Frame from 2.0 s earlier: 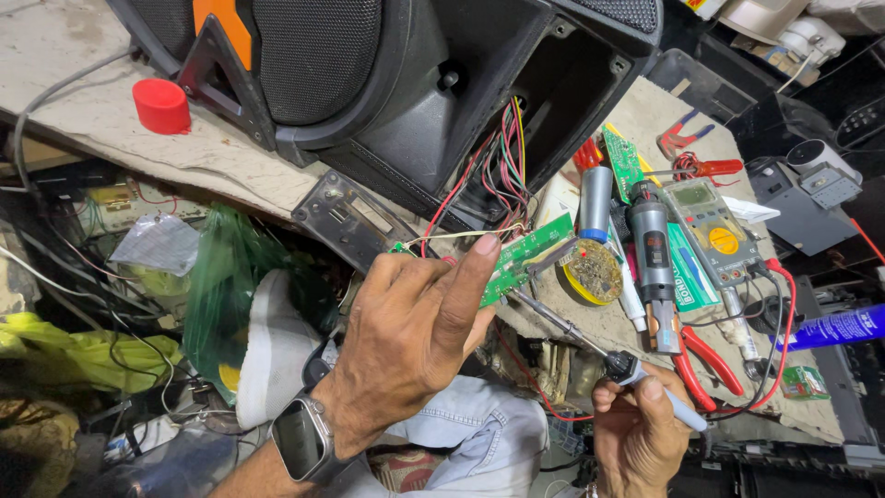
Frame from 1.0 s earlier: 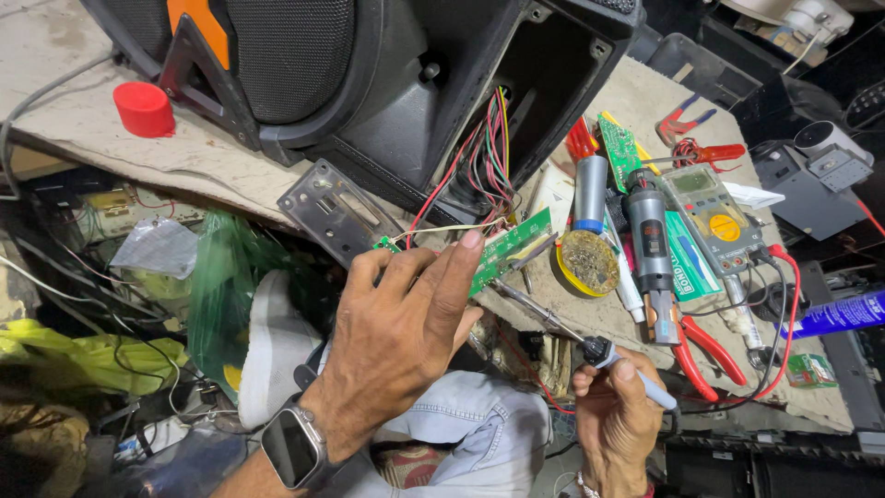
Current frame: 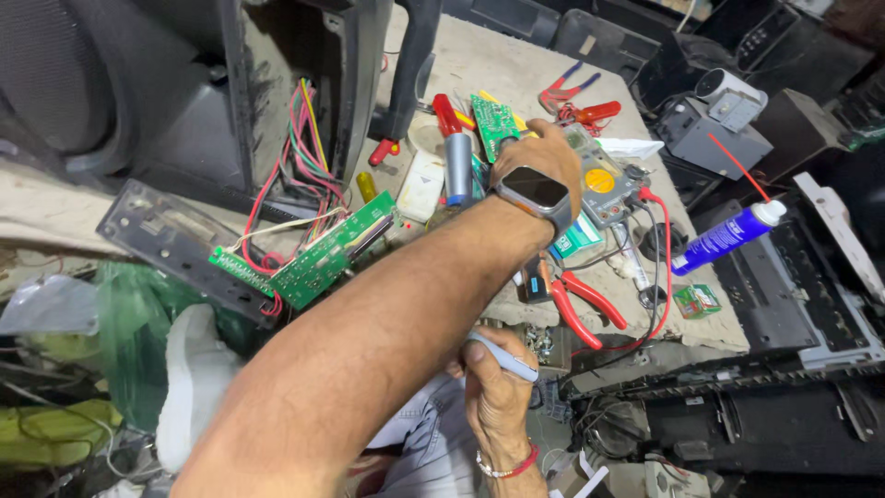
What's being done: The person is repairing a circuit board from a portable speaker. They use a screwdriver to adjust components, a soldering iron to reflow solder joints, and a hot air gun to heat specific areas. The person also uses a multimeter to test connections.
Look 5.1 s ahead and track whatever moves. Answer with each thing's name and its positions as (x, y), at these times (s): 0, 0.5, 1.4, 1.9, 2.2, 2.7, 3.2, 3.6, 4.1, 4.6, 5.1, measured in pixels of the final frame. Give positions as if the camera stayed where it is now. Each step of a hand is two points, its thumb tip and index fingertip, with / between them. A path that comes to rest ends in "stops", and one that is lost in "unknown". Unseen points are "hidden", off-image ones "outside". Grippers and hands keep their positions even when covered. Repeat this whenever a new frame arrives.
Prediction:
soldering iron with light blue handle: (477, 343) (449, 326) (492, 316) (487, 322) stops
grey and black cylindrical tool with copper tip: (534, 263) (552, 178) (304, 430) (337, 408) (341, 402) (337, 401) (333, 403) (330, 406) stops
left hand: (559, 186)/(527, 120) (593, 146)/(544, 83) outside outside outside/(426, 497) outside/(422, 494) outside/(417, 485) outside/(411, 493) stops
right hand: (475, 351)/(465, 337) (468, 341)/(462, 326) (511, 328)/(505, 315) (507, 335)/(499, 319) stops

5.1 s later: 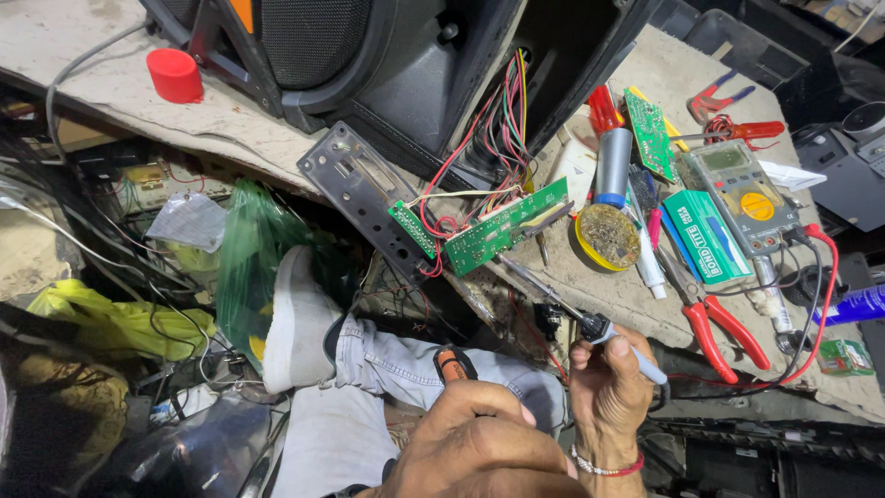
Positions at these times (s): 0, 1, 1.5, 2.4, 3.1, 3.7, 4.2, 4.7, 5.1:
soldering iron with light blue handle: (596, 328) (594, 329) (596, 330) (597, 331) (620, 336) (610, 329) stops
grey and black cylindrical tool with copper tip: (455, 371) (454, 373) (455, 372) (424, 363) (429, 361) (439, 361) (438, 362) (442, 360) (456, 363)
left hand: outside/(566, 482) outside/(564, 483) outside/(568, 483) (548, 478)/(535, 466) (561, 475)/(541, 467) (572, 481)/(550, 468) (585, 475)/(552, 467) (573, 477)/(552, 464) (544, 483)/(556, 464)
right hand: (625, 345)/(609, 331) (624, 345)/(609, 332) (622, 346)/(609, 332) (622, 348)/(612, 333) (648, 352)/(632, 339) (636, 345)/(623, 333) stops

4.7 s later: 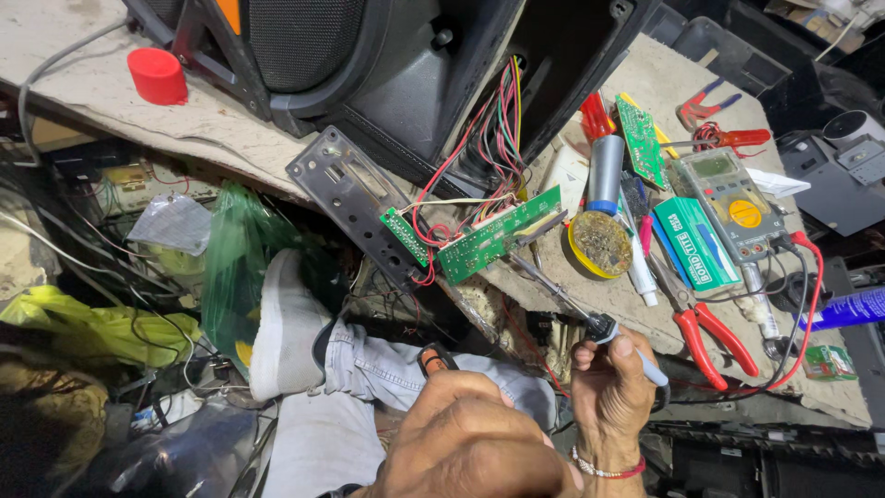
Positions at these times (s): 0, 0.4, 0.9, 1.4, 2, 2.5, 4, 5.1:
grey and black cylindrical tool with copper tip: (438, 364) (451, 366) (458, 364) (458, 364) (458, 366) (455, 366) (462, 366) (466, 367)
left hand: (570, 481)/(550, 468) (540, 486)/(553, 467) (541, 491)/(560, 472) (542, 491)/(559, 472) (544, 493)/(559, 470) (545, 495)/(551, 476) (553, 493)/(557, 478) outside/(564, 479)

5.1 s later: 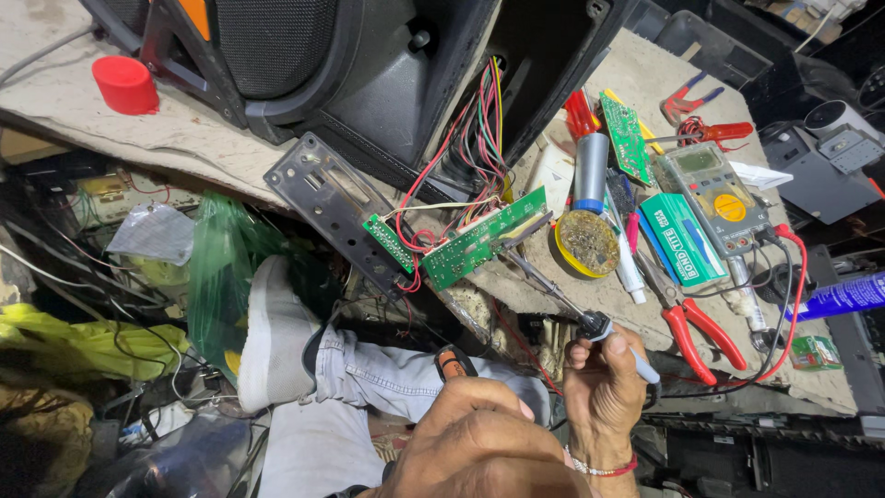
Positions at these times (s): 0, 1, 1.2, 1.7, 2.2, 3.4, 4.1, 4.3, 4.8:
soldering iron with light blue handle: (595, 325) (595, 325) (595, 327) (606, 327) (683, 351) (871, 496) (783, 395) (783, 395) hidden
grey and black cylindrical tool with copper tip: (455, 368) (458, 367) (456, 368) (465, 365) (461, 353) (468, 426) (574, 448) (617, 423) (785, 336)
left hand: (550, 497)/(555, 478) (545, 497)/(559, 478) (547, 494)/(555, 475) (557, 493)/(567, 470) (497, 447)/(487, 424) (482, 459)/(478, 408) (582, 493)/(567, 405) (578, 448)/(567, 364) (465, 270)/(476, 197)
right hand: (620, 343)/(609, 334) (620, 341)/(608, 330) (621, 341)/(608, 329) (634, 344)/(617, 334) (685, 379)/(670, 372) outside (520, 441)/(528, 424) (556, 426)/(575, 403) (732, 370)/(768, 362)

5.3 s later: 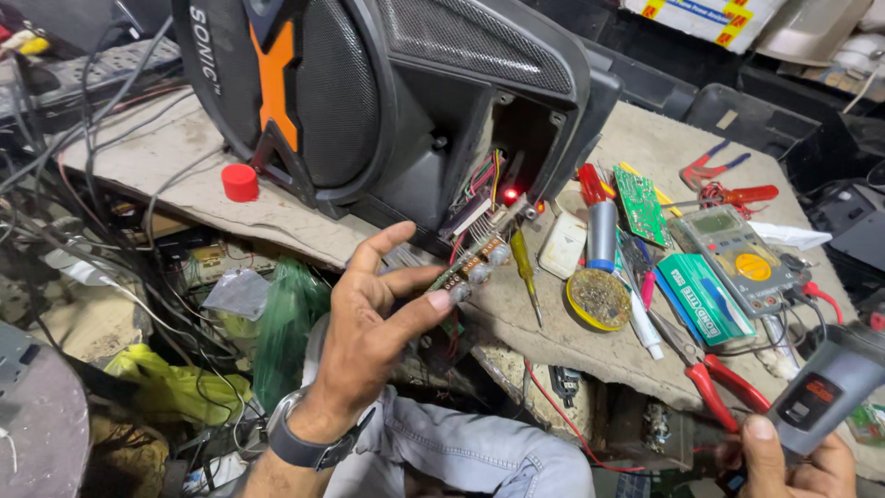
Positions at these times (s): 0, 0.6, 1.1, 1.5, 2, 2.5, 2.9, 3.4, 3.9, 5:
green circuit board with knobs and wires: (473, 257) (427, 230) (431, 255) (430, 256) (440, 257) (442, 260) (445, 261) (438, 266) (436, 265) (426, 268)
grey and black cylindrical tool with copper tip: (819, 398) (767, 330) (709, 316) (708, 318) (714, 325) stops
left hand: (443, 299)/(411, 224) (412, 290)/(433, 242) (438, 321)/(437, 248) (436, 321)/(434, 251) (440, 324)/(432, 258) (442, 331)/(439, 255) (440, 332)/(441, 248) (437, 327)/(442, 247) (439, 325)/(446, 249) (419, 305)/(431, 250)
right hand: (761, 422)/(772, 429) (747, 366)/(789, 358) (717, 360)/(760, 345) (738, 362)/(776, 349) (542, 314)/(543, 292) (469, 260)/(490, 212) (472, 258)/(490, 212) (470, 272)/(444, 229) (466, 277)/(449, 238) (456, 271)/(461, 261)

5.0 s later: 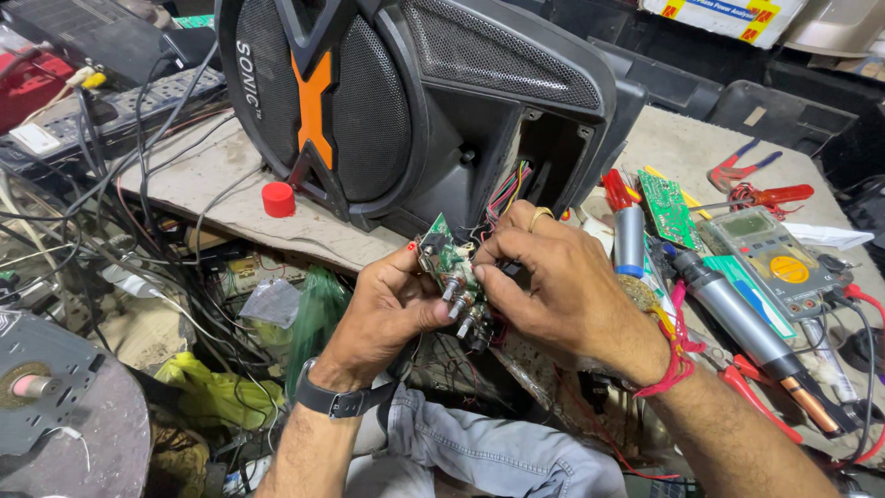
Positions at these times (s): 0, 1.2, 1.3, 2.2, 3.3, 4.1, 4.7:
right hand: (485, 275)/(489, 265) (473, 261)/(483, 259) (475, 261)/(485, 259) (476, 270)/(487, 266) (520, 336)/(529, 323) (498, 361)/(519, 350) (522, 315)/(532, 301)

